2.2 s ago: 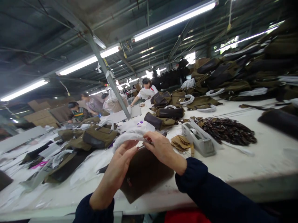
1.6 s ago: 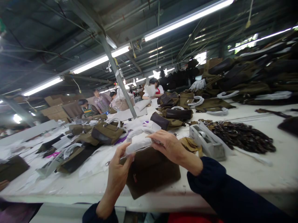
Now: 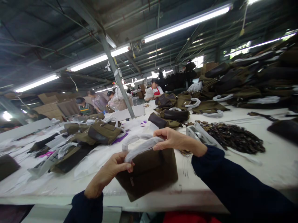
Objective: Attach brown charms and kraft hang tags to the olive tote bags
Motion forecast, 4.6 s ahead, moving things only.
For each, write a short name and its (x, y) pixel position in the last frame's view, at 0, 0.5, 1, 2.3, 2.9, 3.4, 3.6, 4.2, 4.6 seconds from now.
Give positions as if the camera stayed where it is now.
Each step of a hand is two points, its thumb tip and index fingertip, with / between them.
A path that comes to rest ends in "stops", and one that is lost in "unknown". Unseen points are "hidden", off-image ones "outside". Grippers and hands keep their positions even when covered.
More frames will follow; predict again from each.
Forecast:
left hand: (134, 165)/(134, 162) (125, 156)/(128, 157) (128, 146)/(129, 147) (131, 140)/(131, 139) (140, 143)/(139, 142) (139, 144)/(137, 143) (139, 144)/(137, 142) (135, 144)/(132, 143) (139, 140)/(137, 139)
right hand: (152, 149)/(157, 144) (154, 143)/(154, 144) (152, 140)/(152, 139) (146, 133)/(147, 134) (146, 135)/(148, 133) (146, 131)/(145, 132) (144, 130)/(148, 133) (152, 135)/(159, 136) (143, 139)/(140, 131)

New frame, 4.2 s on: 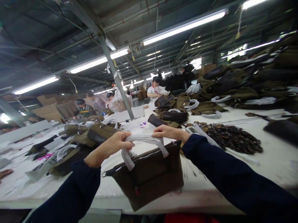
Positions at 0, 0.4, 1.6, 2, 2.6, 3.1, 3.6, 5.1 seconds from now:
olive tote bag with wrapped handles: (148, 175) (150, 176) (130, 167) (131, 170) (135, 175) (137, 179) (135, 179) (137, 177)
white plastic strip: hidden hidden hidden outside outside (149, 141) (145, 134) (128, 137)
left hand: (135, 146)/(132, 145) (139, 142)/(137, 141) (124, 131)/(123, 138) unknown
right hand: (152, 136)/(159, 138) (143, 140)/(140, 133) (163, 151)/(165, 150) (163, 155)/(164, 151) outside (146, 138)/(149, 141) (137, 132)/(138, 137) (129, 135)/(132, 141)

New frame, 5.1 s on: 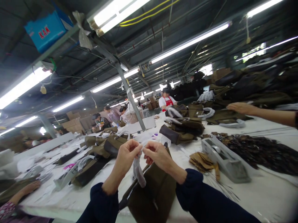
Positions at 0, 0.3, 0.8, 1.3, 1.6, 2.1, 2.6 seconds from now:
olive tote bag with wrapped handles: (151, 192) (152, 190) (150, 192) (147, 198) (150, 199) (149, 193) (149, 199)
white plastic strip: (142, 150) (141, 148) (138, 148) (137, 145) (142, 148) (144, 148) hidden
left hand: (143, 145)/(140, 149) (142, 147)/(140, 146) (138, 146)/(135, 144) (138, 143)/(134, 142) (140, 155)/(142, 147) (146, 153)/(150, 146) (150, 158)/(149, 144)
right hand: (143, 149)/(145, 154) (142, 148)/(144, 152) (141, 145)/(143, 151) (137, 148)/(143, 152) (146, 145)/(147, 153) (144, 144)/(139, 150) (144, 145)/(138, 151)

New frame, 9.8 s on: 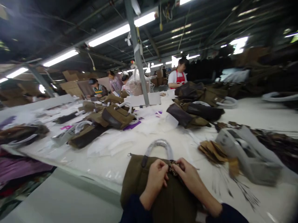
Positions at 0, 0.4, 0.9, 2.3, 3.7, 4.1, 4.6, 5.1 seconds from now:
olive tote bag with wrapped handles: (156, 189) (152, 192) (153, 182) (160, 173) (162, 150) stops
bundle of kraft hang tags: (215, 152) (215, 152) (215, 152) (215, 152) (213, 144) (213, 144) (215, 145) (217, 142)
brown flower charm with cord: (173, 169) (172, 177) (170, 173) (176, 172) hidden hidden hidden hidden
left hand: (172, 164)/(170, 169) (175, 163)/(172, 168) (178, 170)/(172, 168) (171, 161)/(167, 154) (239, 165)/(236, 150) (242, 165)/(242, 155) (244, 170)/(247, 172) (253, 159)/(246, 164)
right hand: (174, 165)/(177, 168) (171, 179)/(169, 171) (208, 179)/(202, 173) (239, 191)/(230, 185) (268, 188)/(260, 187) stops

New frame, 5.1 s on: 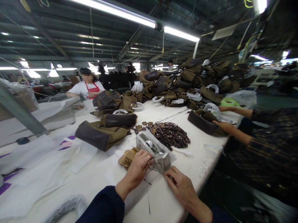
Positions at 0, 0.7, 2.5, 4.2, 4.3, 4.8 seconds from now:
bundle of kraft hang tags: (130, 159) (118, 167) (95, 185) hidden hidden (117, 180)
left hand: (154, 162)/(152, 168) (119, 148)/(122, 158) (110, 151)/(113, 158) unknown
right hand: (167, 177)/(164, 179) (161, 163)/(159, 163) unknown

